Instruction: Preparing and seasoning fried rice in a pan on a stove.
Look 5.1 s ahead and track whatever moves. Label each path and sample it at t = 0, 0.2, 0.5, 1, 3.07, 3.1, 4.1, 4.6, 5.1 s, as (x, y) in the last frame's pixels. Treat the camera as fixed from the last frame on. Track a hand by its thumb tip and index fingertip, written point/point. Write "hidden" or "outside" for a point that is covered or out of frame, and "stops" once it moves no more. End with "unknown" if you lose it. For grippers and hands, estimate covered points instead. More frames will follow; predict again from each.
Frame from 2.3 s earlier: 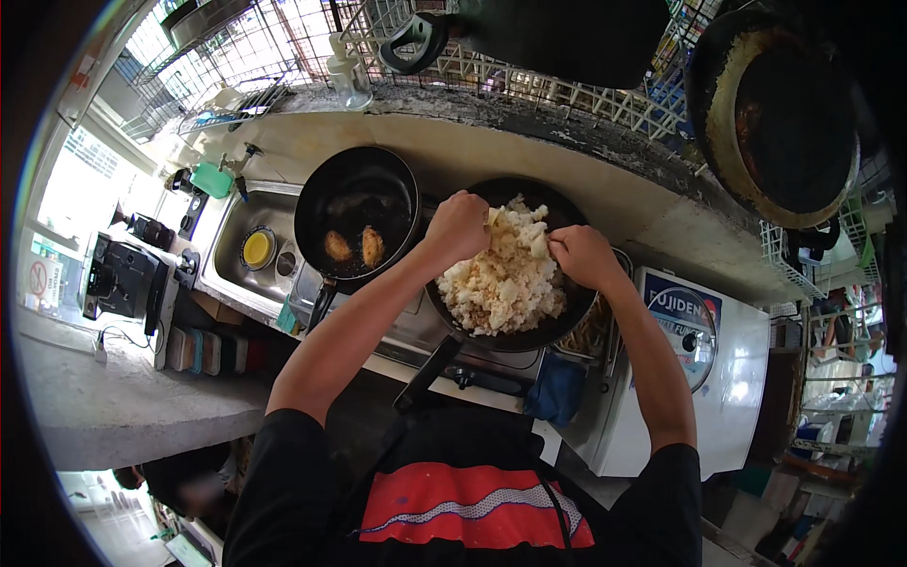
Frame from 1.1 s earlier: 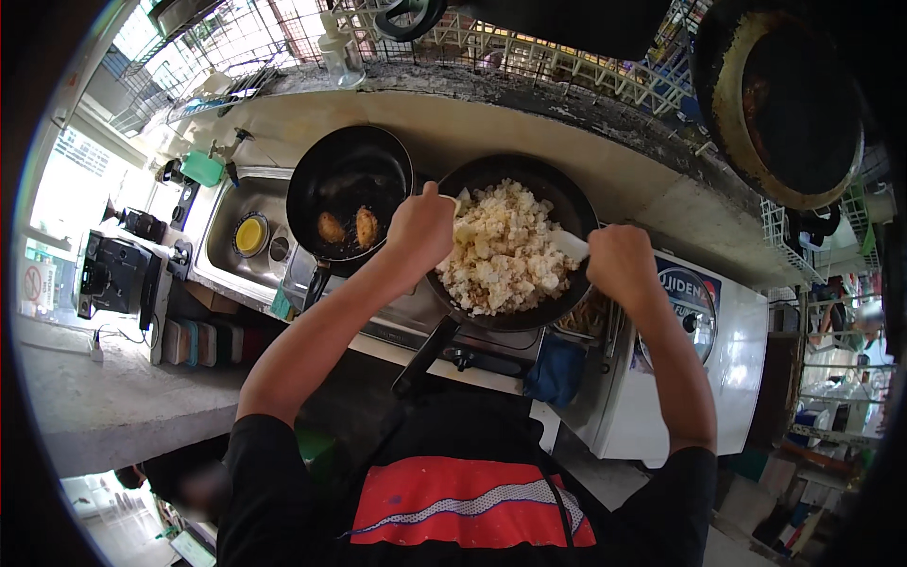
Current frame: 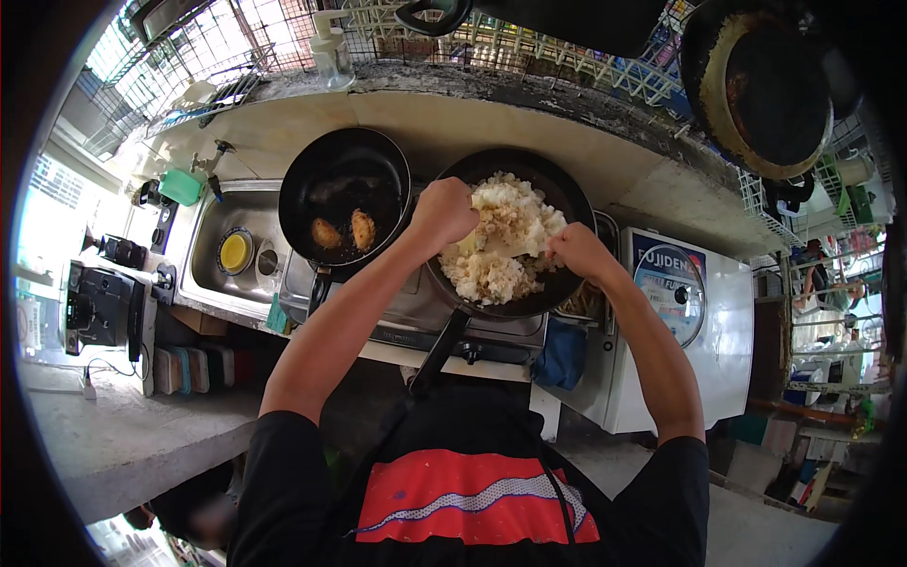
small yellow cup: (466, 241) (477, 225) (466, 184) (468, 238) (514, 196) (515, 199) (461, 199) (455, 251) (464, 284)
white plastic rice paddle: (540, 255) (556, 230) (581, 244) hidden (548, 260) (544, 269) (538, 257) (488, 157) (463, 207)
left hand: (473, 213)/(460, 210) (477, 202)/(464, 200) (460, 208)/(455, 201) (464, 219)/(459, 215) (510, 223)/(504, 222) (510, 223)/(504, 222) (459, 218)/(452, 216) (452, 269)/(442, 268) (440, 303)/(443, 312)
right hand: (549, 243)/(553, 258) (564, 229)/(566, 243) (602, 245)/(605, 242) (540, 248)/(548, 255) (568, 275)/(568, 275) (567, 277)/(567, 277) (562, 255)/(560, 254) (517, 145)/(511, 145) (487, 209)/(475, 215)

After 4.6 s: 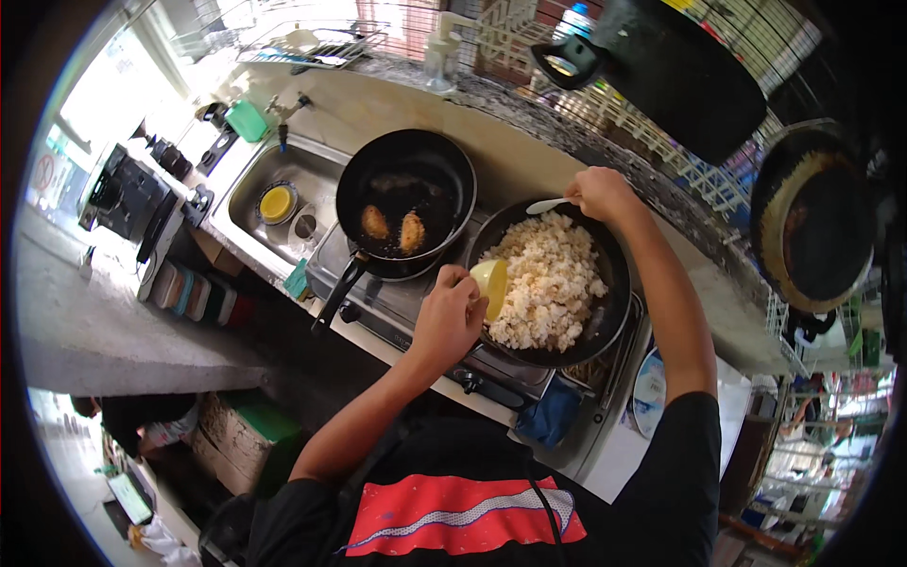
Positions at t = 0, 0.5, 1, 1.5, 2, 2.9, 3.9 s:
small yellow cup: (490, 285) (486, 318) (478, 305) (458, 306) (459, 309) (459, 343) (483, 378)
white plastic rice paddle: (546, 206) (508, 245) (545, 275) (550, 239) (529, 282) (550, 300) hidden
large black frying pan of rice: (547, 283) (544, 283) (546, 286) (527, 298) stops
left hand: (482, 301)/(473, 297) (458, 328)/(457, 337) (448, 314)/(448, 325) (432, 317)/(429, 325) (432, 320)/(433, 330) (430, 351)/(447, 349) (450, 383)/(456, 394)
right hand: (576, 204)/(570, 202) (529, 255)/(517, 256) (591, 282)/(571, 277) (558, 229)/(555, 229) (570, 283)/(550, 284) (577, 337)/(575, 331) (531, 343)/(539, 340)

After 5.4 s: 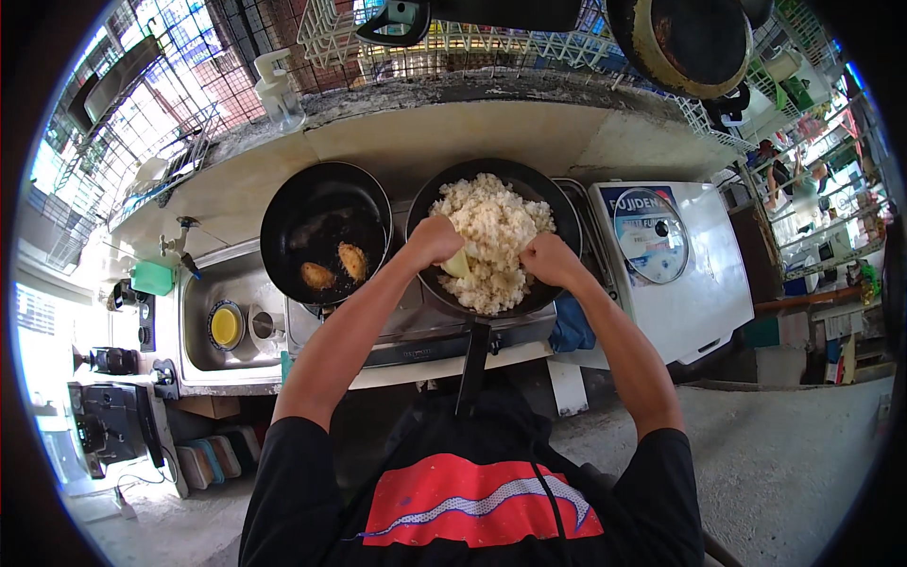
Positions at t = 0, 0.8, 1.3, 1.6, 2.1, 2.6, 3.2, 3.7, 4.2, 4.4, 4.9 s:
small yellow cup: (455, 262) (445, 187) (449, 250) (464, 251) (462, 224) (471, 201) (440, 199) (456, 235) (457, 218) (462, 204) (448, 262)
white plastic rice paddle: hidden (561, 235) hidden hidden hidden (528, 211) (514, 244) (511, 229) (509, 214) (515, 206) (489, 187)
left hand: (451, 248)/(444, 253) (440, 211)/(433, 203) (450, 228)/(441, 225) (456, 239)/(448, 238) (465, 202)/(450, 209) (466, 211)/(456, 203) (442, 217)/(432, 216) (449, 225)/(439, 224) (463, 230)/(450, 229) (461, 221)/(447, 218) (449, 273)/(438, 272)
right hand: (523, 257)/(533, 262) (581, 231)/(582, 227) (528, 243)/(534, 242) (517, 247)/(524, 248) (542, 222)/(547, 220) (563, 218)/(566, 216) (548, 242)/(542, 243) (530, 213)/(533, 215) (531, 221)/(538, 220) (546, 208)/(553, 204) (498, 178)/(501, 178)

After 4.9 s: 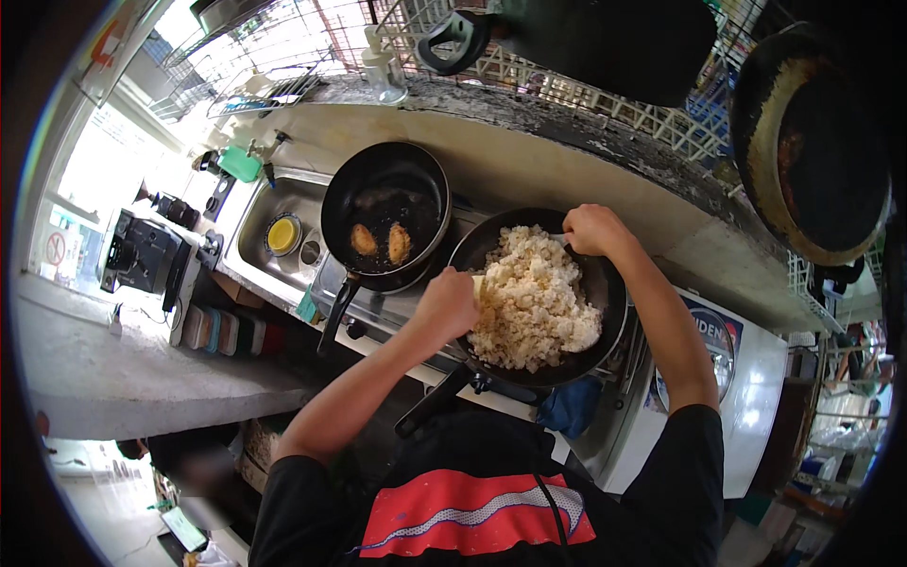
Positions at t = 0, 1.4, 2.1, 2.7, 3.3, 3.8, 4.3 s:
small yellow cup: (476, 291) (522, 288) (506, 267) (484, 310) (496, 296) (529, 228) (483, 256)
white plastic rice paddle: (560, 238) (574, 305) (547, 313) (585, 307) (589, 298) (595, 288) (562, 358)
left hand: (471, 300)/(463, 295) (516, 314)/(513, 309) (493, 297)/(491, 288) (489, 288)/(484, 284) (511, 280)/(497, 274) (515, 254)/(514, 250) (503, 276)/(510, 268)
right hand: (572, 234)/(576, 235) (609, 330)/(602, 323) (580, 325)/(579, 325) (595, 306)/(600, 311) (576, 301)/(580, 315) (616, 307)/(625, 310) (568, 361)/(580, 364)

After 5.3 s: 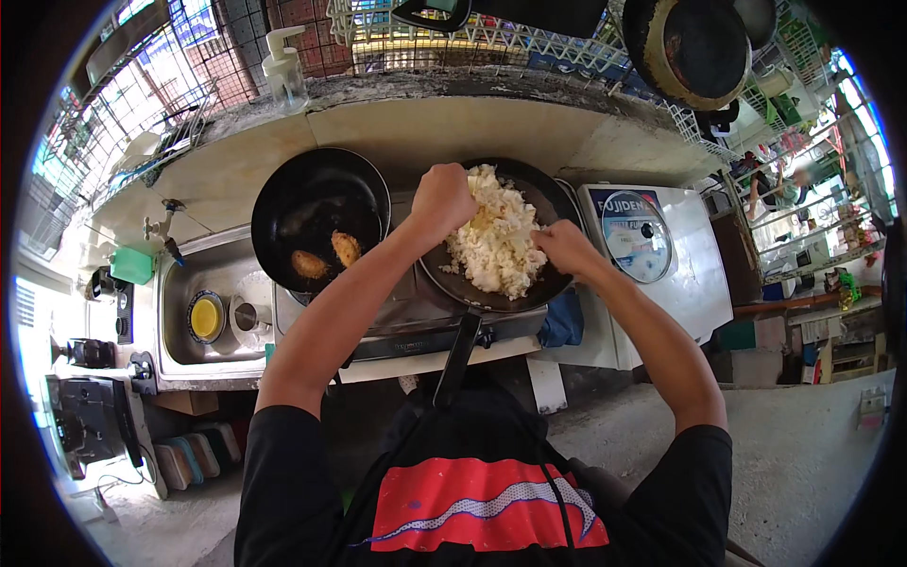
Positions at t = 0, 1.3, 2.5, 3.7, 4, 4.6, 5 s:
small yellow cup: (475, 217) (453, 244) (478, 184) (448, 231) (457, 220) (486, 211) (477, 216)
white plastic rice paddle: hidden hidden (512, 215) hidden hidden (523, 229) (517, 233)
left hand: (463, 204)/(455, 201) (452, 226)/(440, 222) (463, 206)/(458, 202) (437, 226)/(429, 226) (447, 226)/(433, 226) (472, 249)/(469, 245) (465, 255)/(466, 249)
right hand: (529, 237)/(538, 254) (507, 255)/(520, 268) (541, 233)/(541, 234) (502, 217)/(516, 215) (514, 216)/(519, 219) (551, 234)/(553, 236) (545, 251)/(545, 251)

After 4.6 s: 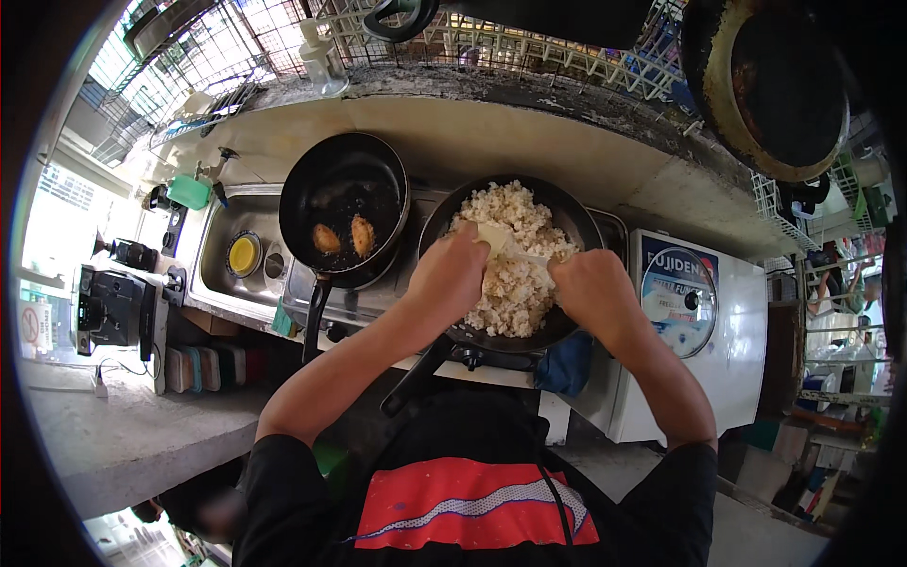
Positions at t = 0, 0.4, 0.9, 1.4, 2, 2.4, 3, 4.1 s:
small yellow cup: (489, 238) (478, 242) (491, 259) (577, 229) (598, 230) (614, 225) stops
white plastic rice paddle: (536, 266) (530, 268) (528, 266) (626, 283) (589, 310) stops
left hand: (474, 272)/(472, 266) (465, 276)/(468, 270) (463, 284)/(470, 278) (547, 251)/(543, 240) (613, 246)/(613, 236) (656, 287)/(648, 271) (423, 379)/(423, 393) (451, 381)/(456, 396)
right hand: (565, 281)/(569, 284) (554, 296)/(556, 296) (555, 298)/(555, 293) (625, 317)/(627, 309) (603, 345)/(611, 320) (598, 366)/(597, 357) (478, 367)/(483, 365) (473, 354)/(482, 364)

